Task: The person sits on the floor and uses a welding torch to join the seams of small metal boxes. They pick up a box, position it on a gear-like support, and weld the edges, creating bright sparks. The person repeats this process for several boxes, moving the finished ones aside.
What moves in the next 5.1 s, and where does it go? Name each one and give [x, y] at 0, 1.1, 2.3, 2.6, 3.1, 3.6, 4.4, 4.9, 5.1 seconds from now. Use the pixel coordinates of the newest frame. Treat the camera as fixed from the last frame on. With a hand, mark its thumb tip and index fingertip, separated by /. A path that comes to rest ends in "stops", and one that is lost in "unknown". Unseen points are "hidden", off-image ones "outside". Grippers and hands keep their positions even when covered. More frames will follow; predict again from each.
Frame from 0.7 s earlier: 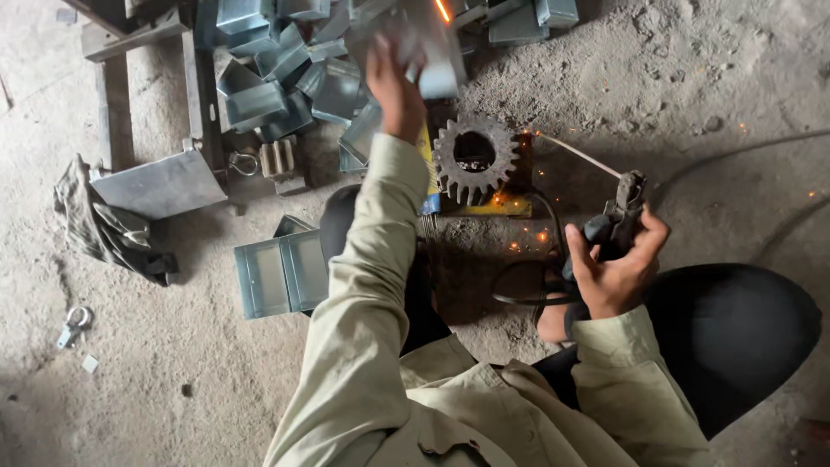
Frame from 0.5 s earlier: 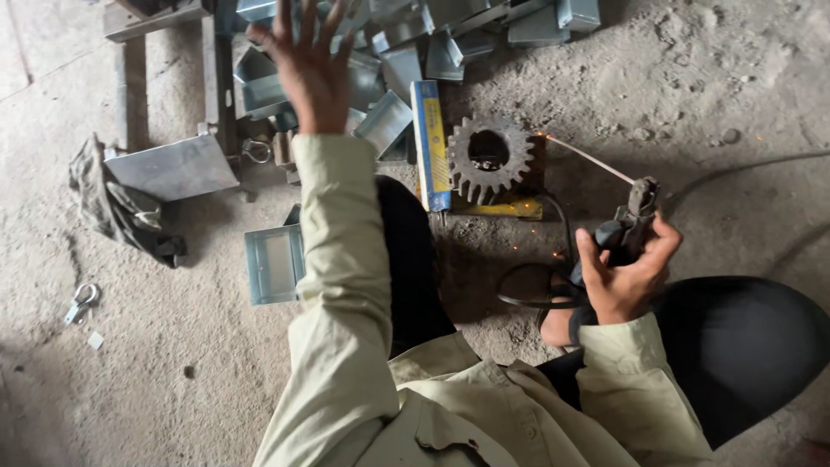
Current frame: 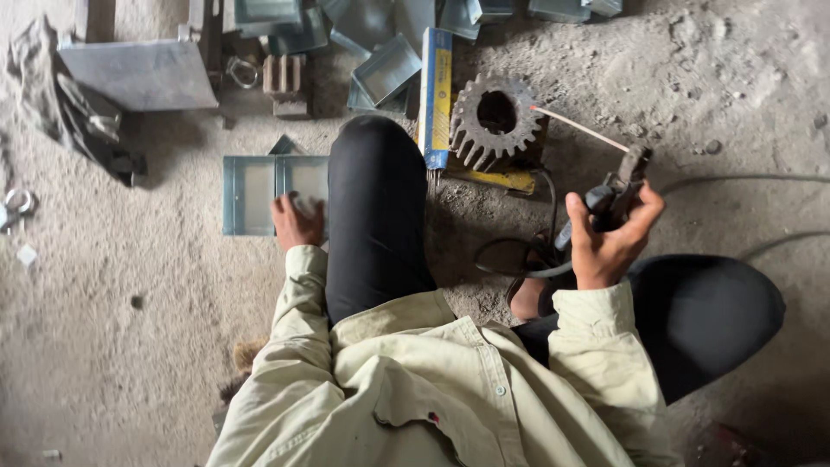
welding electrode holder with rod: [615, 197] [640, 194] [622, 176] [618, 175] [622, 171] [622, 169] [641, 181] [632, 181] [628, 175]
small galvanized metal box: [303, 191] [517, 81] [545, 87] [553, 85] [539, 96] [546, 86] [547, 39] [525, 79] [526, 77]
left hand: [316, 204]/[294, 195] [480, 104]/[481, 66] [498, 49]/[488, 37] [500, 45]/[493, 29] [496, 52]/[485, 31] [489, 36]/[484, 27] [523, 80]/[509, 66] [508, 83]/[502, 84] [508, 85]/[505, 91]
right hand: [572, 198]/[628, 187] [599, 199]/[662, 179] [574, 197]/[651, 165] [573, 195]/[648, 161] [573, 197]/[648, 161] [576, 196]/[651, 159] [585, 196]/[674, 170] [584, 201]/[664, 168] [583, 198]/[661, 162]

